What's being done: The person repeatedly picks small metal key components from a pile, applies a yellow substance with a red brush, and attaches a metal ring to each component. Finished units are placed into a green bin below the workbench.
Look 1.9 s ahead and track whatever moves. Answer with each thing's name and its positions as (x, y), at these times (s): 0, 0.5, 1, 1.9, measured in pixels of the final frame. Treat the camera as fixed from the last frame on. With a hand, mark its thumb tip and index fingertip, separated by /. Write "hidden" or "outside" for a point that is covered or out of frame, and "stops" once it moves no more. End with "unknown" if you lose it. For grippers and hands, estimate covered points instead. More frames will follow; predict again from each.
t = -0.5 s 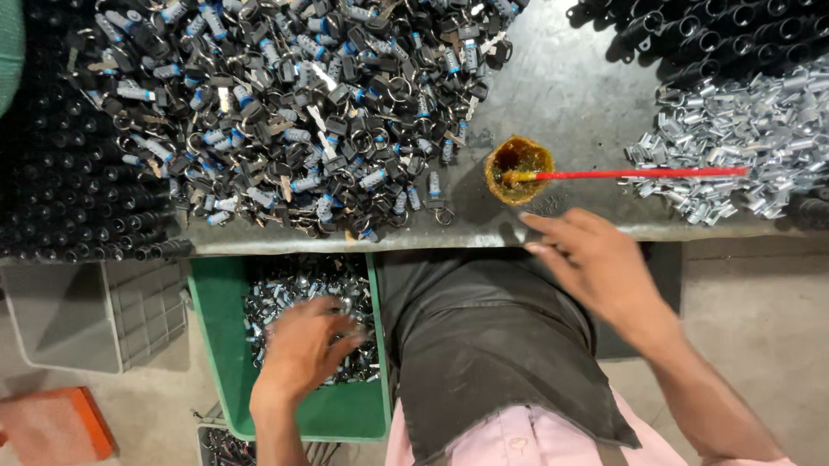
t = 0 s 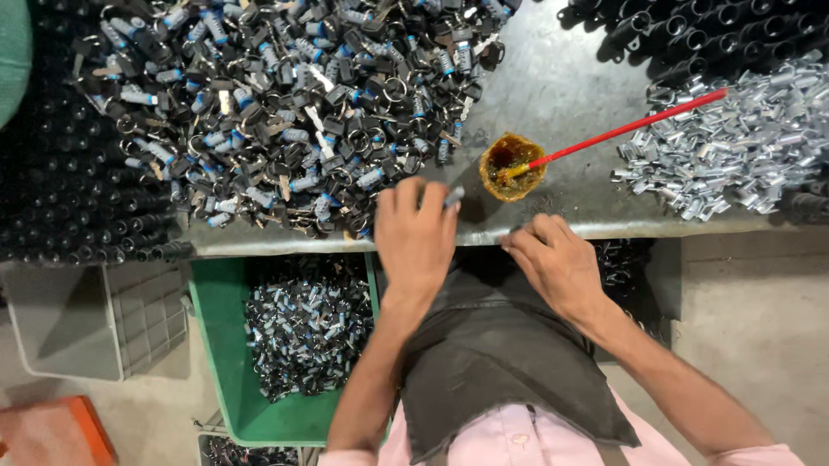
red brush: (615, 132) (615, 132) (615, 132) (583, 164)
grey-blue lock cylinder with key: (452, 198) (466, 262) (473, 264) (459, 257)
left hand: (455, 197)/(437, 191) (462, 276)/(471, 251) (469, 273)/(482, 256) (452, 267)/(454, 254)
right hand: (507, 254)/(503, 233) (493, 271)/(497, 263) (494, 275)/(498, 265) (585, 169)/(590, 154)

